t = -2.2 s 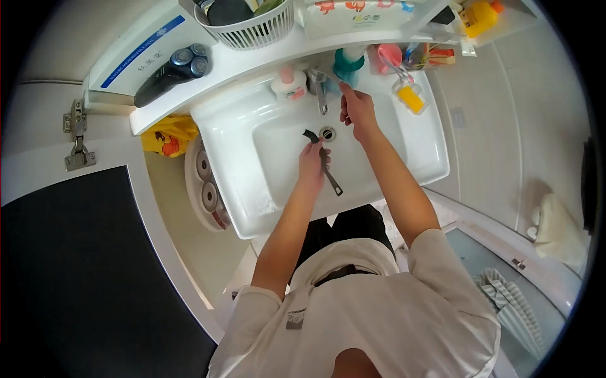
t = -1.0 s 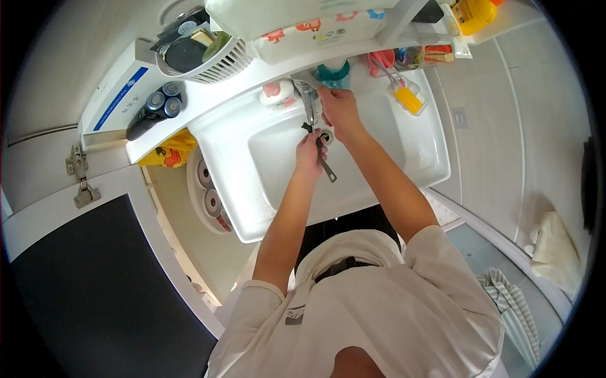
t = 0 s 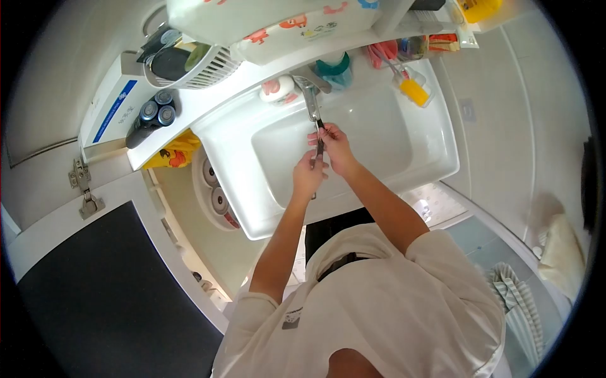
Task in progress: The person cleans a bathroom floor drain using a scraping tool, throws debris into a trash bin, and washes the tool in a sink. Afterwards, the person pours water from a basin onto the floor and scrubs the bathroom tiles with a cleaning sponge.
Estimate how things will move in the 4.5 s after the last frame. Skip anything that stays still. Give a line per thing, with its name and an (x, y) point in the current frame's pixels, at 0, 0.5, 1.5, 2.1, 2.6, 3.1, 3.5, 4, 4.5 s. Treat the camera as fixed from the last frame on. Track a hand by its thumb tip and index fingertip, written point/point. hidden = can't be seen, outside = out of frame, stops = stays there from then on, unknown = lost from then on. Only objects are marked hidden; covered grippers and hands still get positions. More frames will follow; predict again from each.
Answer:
black angled crevice brush: (319, 153) (308, 158) (300, 166) (304, 173) (314, 174) (314, 172) (302, 170) stops
left hand: (318, 154)/(321, 153) (309, 170)/(306, 173) (302, 175)/(297, 175) (299, 180)/(300, 185) (303, 181)/(314, 189) (305, 177)/(315, 186) (291, 177)/(300, 188) (293, 176)/(303, 184) (294, 173)/(305, 179)
right hand: (321, 128)/(317, 131) (325, 126)/(314, 138) (318, 131)/(318, 143) (317, 135)/(326, 145) (335, 125)/(333, 134) (317, 143)/(322, 148) (339, 129)/(342, 132) (324, 160)/(326, 159) (318, 153)/(319, 153)

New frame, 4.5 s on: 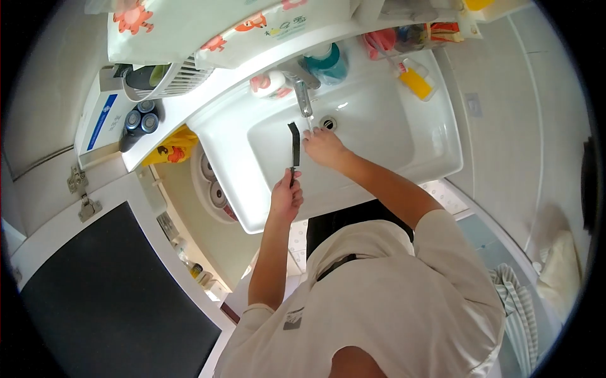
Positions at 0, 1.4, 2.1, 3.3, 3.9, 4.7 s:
black angled crevice brush: (294, 163) (303, 156) (283, 165) (296, 163) (317, 136) (292, 164)
left hand: (287, 169)/(298, 176) (302, 170)/(299, 167) (282, 179)/(281, 178) (291, 179)/(290, 172) (318, 135)/(320, 132) (290, 179)/(295, 175)
right hand: (313, 149)/(315, 149) (319, 167)/(317, 163) (308, 165)/(308, 163) (323, 126)/(321, 124) (321, 118)/(310, 93) (325, 150)/(318, 135)

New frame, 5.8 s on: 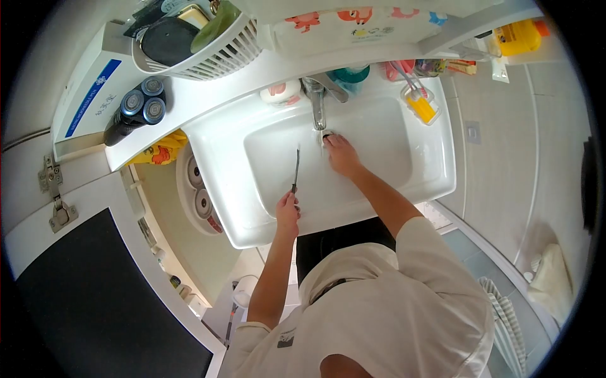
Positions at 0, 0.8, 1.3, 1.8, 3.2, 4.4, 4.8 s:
black angled crevice brush: (295, 177) (301, 176) (315, 190) (317, 191) (315, 190) (320, 187) (320, 186)
left hand: (292, 193)/(297, 189) (296, 192)/(302, 189) (306, 201)/(315, 197) (308, 201)/(318, 197) (306, 200)/(316, 196) (311, 197)/(320, 192) (310, 197)/(320, 192)
right hand: (330, 154)/(325, 141) (346, 150)/(345, 139) (337, 145)/(337, 142) (329, 146)/(331, 139) (327, 140)/(328, 140) (340, 134)/(344, 132) (354, 121)/(356, 119)

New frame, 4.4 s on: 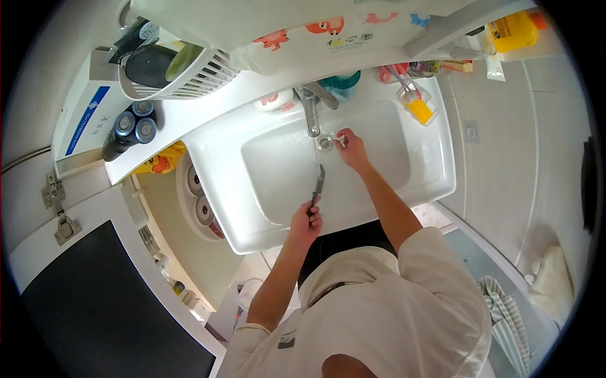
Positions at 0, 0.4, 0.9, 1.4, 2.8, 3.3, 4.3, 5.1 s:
black angled crevice brush: (317, 192) (317, 191) (317, 191) (314, 191) (300, 206) (291, 203) (365, 211) (331, 293)
chrome faucet lever: (325, 95) (325, 95) (325, 95) (325, 95) (326, 89) (326, 91) (311, 89) (311, 89)
left hand: (308, 202)/(318, 197) (308, 202)/(317, 197) (308, 202)/(317, 196) (307, 202)/(316, 197) (288, 226)/(303, 217) (282, 220)/(294, 211) (372, 236)/(368, 225) (348, 300)/(349, 297)
right hand: (337, 139)/(340, 136) (349, 126)/(351, 123) (331, 152)/(326, 145) (330, 142)/(335, 141) (336, 108)/(332, 125) (339, 110)/(341, 131) (381, 235)/(373, 227) (383, 298)/(373, 294)

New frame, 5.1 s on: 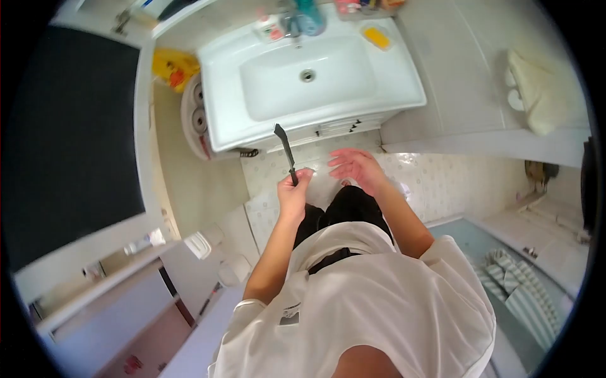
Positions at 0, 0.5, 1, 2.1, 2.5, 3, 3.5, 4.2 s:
black angled crevice brush: (290, 158) (204, 256) (194, 312) (205, 298) (218, 289) stops
left hand: (309, 173)/(310, 172) (220, 257)/(223, 255) (199, 308)/(203, 307) (204, 295)/(205, 292) (215, 286)/(216, 283) stops
right hand: (346, 155)/(334, 155) (274, 181)/(281, 185) (211, 293)/(203, 288) (191, 249)/(190, 248) (200, 244)/(196, 244) stops

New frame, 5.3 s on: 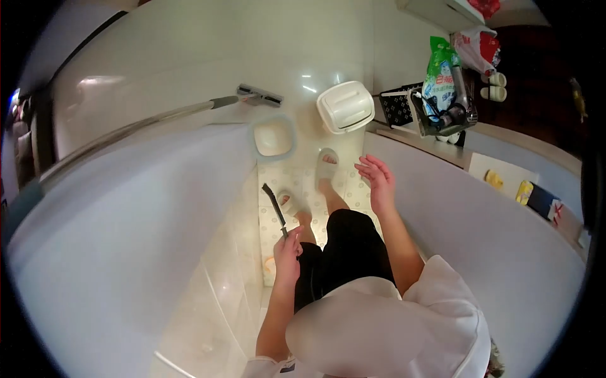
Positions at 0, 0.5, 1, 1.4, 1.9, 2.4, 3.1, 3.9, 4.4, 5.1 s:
black angled crevice brush: (279, 214) (262, 276) (281, 301) (279, 313) (278, 352) (310, 373) outside outside outside outside
left hand: (294, 234)/(302, 230) (275, 292)/(278, 284) (305, 313)/(303, 310) (304, 321)/(304, 318) (296, 357)/(297, 353) (317, 373)/(317, 370) outside outside outside outside/(342, 377)
right hand: (373, 166)/(367, 157) (350, 264)/(334, 252) (334, 306)/(317, 301) (351, 291)/(347, 286) (295, 358)/(293, 358) outside outside outside outside outside

